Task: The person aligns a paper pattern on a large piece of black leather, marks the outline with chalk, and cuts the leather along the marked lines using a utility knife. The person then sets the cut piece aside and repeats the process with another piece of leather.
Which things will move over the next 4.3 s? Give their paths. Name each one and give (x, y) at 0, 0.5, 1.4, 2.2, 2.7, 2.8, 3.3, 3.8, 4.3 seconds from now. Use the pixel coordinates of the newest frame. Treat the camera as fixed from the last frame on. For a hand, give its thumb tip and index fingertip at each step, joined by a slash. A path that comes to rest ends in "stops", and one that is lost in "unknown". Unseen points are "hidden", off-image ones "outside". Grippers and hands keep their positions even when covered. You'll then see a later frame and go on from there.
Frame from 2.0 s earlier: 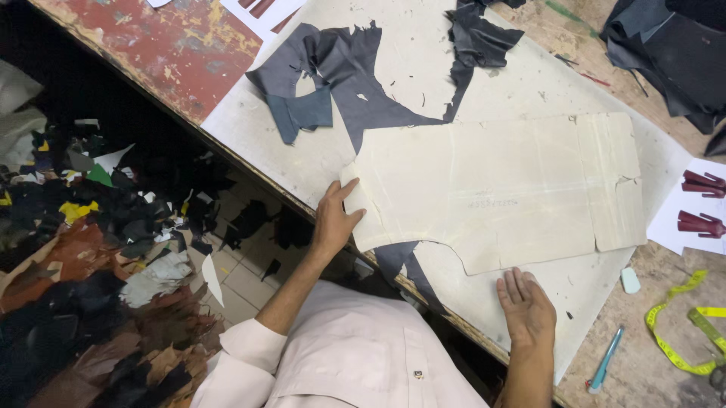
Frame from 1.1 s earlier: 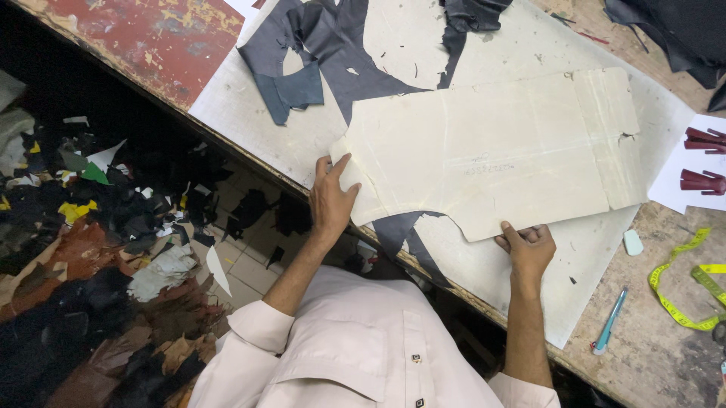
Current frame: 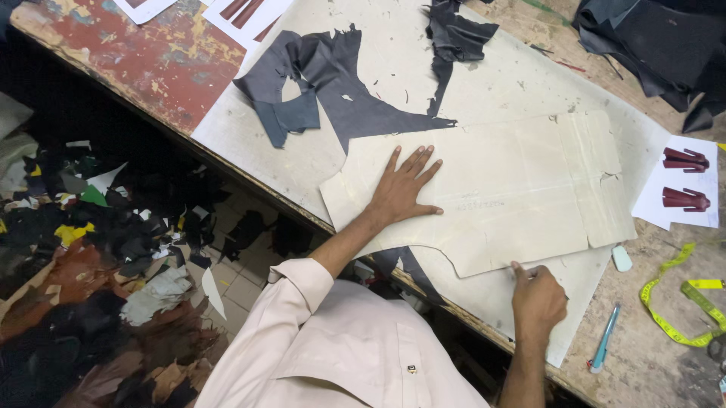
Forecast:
cream paper pattern: (481, 190) (491, 188) (475, 194) (475, 194) (480, 195) (480, 194) (499, 182) (617, 144) (584, 148)
large ragged black leather piece: (363, 116) (359, 115) (363, 111) (391, 143) stops
right hand: (515, 267)/(526, 280) (433, 126)/(442, 111) (439, 118)/(446, 117) (478, 202)/(500, 179) (499, 268)/(523, 269) (494, 270)/(518, 272) (524, 237)/(539, 237) (613, 186)/(645, 175) (501, 222)/(497, 223)

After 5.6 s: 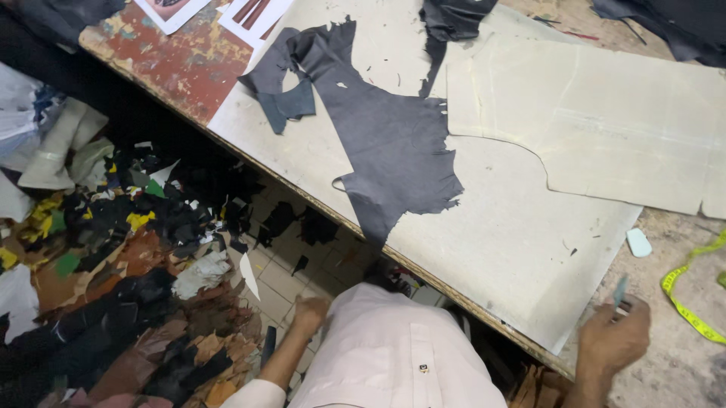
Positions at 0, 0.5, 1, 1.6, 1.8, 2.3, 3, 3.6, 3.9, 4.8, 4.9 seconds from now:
light blue utility knife: (621, 295) (381, 205) (362, 184) (365, 186) (377, 211) (387, 235) (514, 228) (528, 239) stops
small black leather offcut: (363, 213) (363, 213) (363, 213) (363, 213) (363, 213) (355, 210) (212, 233) hidden hidden hidden hidden
left hand: (328, 314)/(325, 306) (361, 184)/(365, 130) (361, 193)/(354, 126) (363, 184)/(373, 146) (361, 184)/(373, 147) (337, 182)/(338, 165) (291, 205)/(291, 193) (381, 110)/(381, 74) (377, 114)/(376, 96) (324, 76)/(284, 39) (323, 77)/(293, 37)
right hand: (608, 304)/(619, 307) (380, 211)/(380, 192) (363, 190)/(360, 175) (366, 195)/(362, 177) (379, 220)/(374, 201) (397, 252)/(390, 234) (518, 239)/(519, 229) (434, 203)/(452, 204) (436, 200)/(440, 206) (385, 217)/(394, 205) (390, 224)/(399, 210)

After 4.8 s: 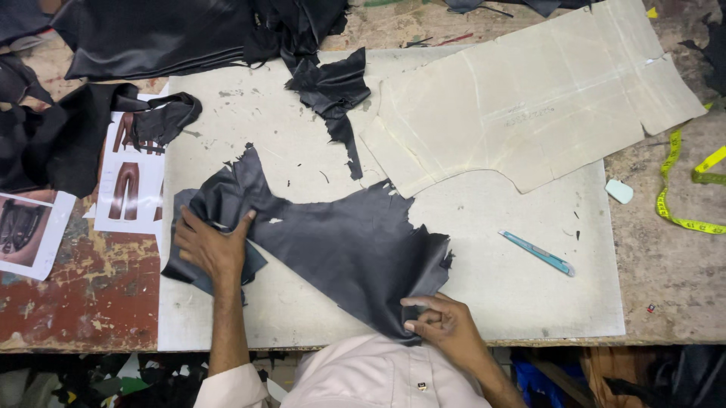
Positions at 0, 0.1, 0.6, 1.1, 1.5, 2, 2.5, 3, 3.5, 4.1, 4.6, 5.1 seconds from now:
large ragged black leather piece: (340, 247) (341, 247) (393, 179) (463, 64) (434, 90) (432, 89) (427, 86) (424, 89) (431, 96) (433, 99) stops
left hand: (245, 213)/(181, 209) (245, 215)/(189, 200) (246, 90)/(246, 61) outside (359, 29)/(363, 17) (353, 23)/(356, 9) (335, 17)/(339, 2) (335, 24)/(339, 7) (445, 125)/(456, 90) (445, 128)/(460, 82) (455, 104)/(466, 79) (449, 96)/(456, 65)
right hand: (405, 326)/(402, 304) (414, 330)/(411, 306) (531, 217)/(532, 193) (503, 175)/(515, 154) (466, 191)/(476, 174) (461, 192)/(477, 171) (460, 186)/(477, 159) (457, 189)/(477, 160) (455, 187)/(480, 160) (451, 186)/(480, 164) (446, 189)/(476, 169) (445, 192)/(475, 170)

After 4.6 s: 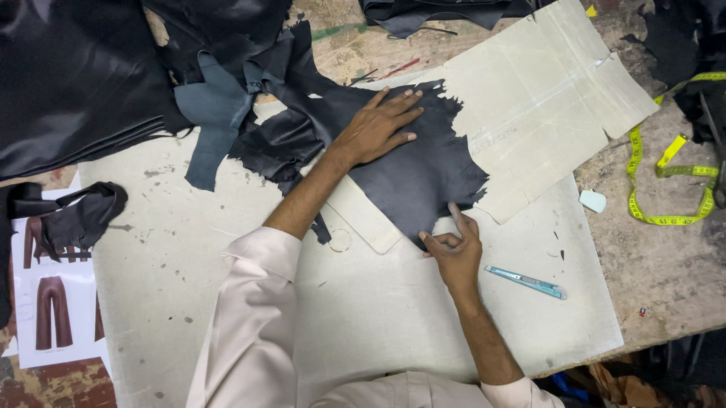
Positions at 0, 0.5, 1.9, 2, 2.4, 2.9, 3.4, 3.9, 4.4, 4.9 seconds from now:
left hand: (415, 140)/(421, 110) (407, 130)/(407, 96) (389, 93)/(381, 80) (388, 93)/(379, 81) (353, 99)/(337, 81) (343, 94)/(330, 69) (419, 155)/(428, 121) (422, 160)/(430, 125) (428, 188)/(431, 124) (427, 201)/(437, 136)
right hand: (422, 233)/(449, 205) (422, 236)/(449, 206) (423, 233)/(449, 199) (424, 232)/(449, 199) (423, 233)/(448, 199) (422, 234)/(449, 202) (417, 232)/(434, 197) (406, 230)/(429, 192) (423, 236)/(453, 211) (468, 220)/(474, 195)

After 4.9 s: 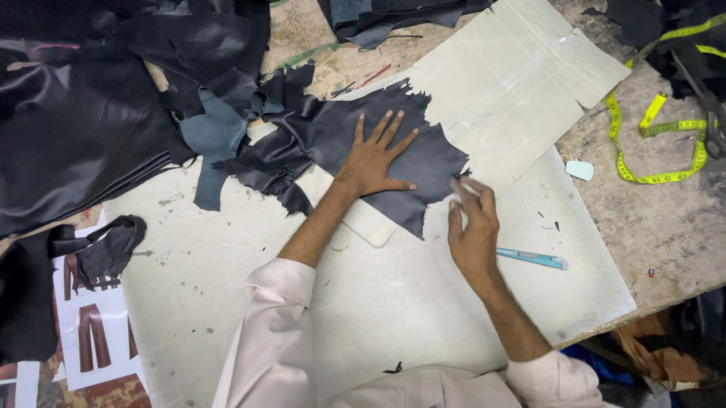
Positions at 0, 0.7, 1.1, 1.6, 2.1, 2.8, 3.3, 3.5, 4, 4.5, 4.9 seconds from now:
pale blue tailor's chalk: (580, 169) (580, 169) (580, 169) (580, 169) (580, 169) (580, 169) (580, 169) (580, 169) (580, 169) (578, 171) (574, 140)
left hand: (416, 193)/(417, 131) (381, 139)/(375, 105) (367, 140)/(334, 95) (369, 158)/(328, 93) (338, 191)/(315, 108) (340, 187)/(314, 104) (363, 151)/(327, 101) (393, 138)/(377, 108) (410, 162)/(359, 105) (393, 141)/(361, 105) (345, 145)/(295, 104)
right hand: (452, 202)/(453, 177) (402, 165)/(442, 138) (402, 166)/(421, 135) (362, 156)/(360, 116) (385, 133)/(393, 91) (344, 186)/(324, 155) (380, 231)/(371, 187) (387, 215)/(380, 179) (415, 166)/(423, 125) (590, 183)/(583, 152) (580, 150)/(579, 144)

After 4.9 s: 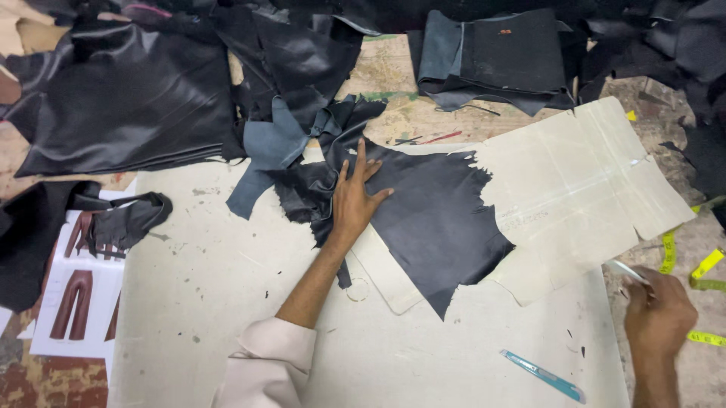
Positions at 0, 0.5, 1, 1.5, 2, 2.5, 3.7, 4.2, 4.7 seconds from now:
pale blue tailor's chalk: (626, 270) (396, 170) (394, 167) (383, 171) (379, 174) (458, 145) (592, 322) stops
left hand: (393, 193)/(360, 141) (388, 205)/(357, 141) (375, 198)/(367, 151) (375, 201)/(366, 149) (374, 201)/(354, 135) (375, 201)/(356, 137) (369, 194)/(382, 180) (349, 180)/(356, 141) (380, 188)/(382, 149)
right hand: (627, 280)/(629, 274) (414, 173)/(408, 164) (413, 169)/(409, 163) (405, 171)/(396, 166) (408, 176)/(392, 169) (485, 151)/(471, 140) (410, 230)/(443, 190) (366, 200)/(383, 161) (380, 188)/(385, 147)

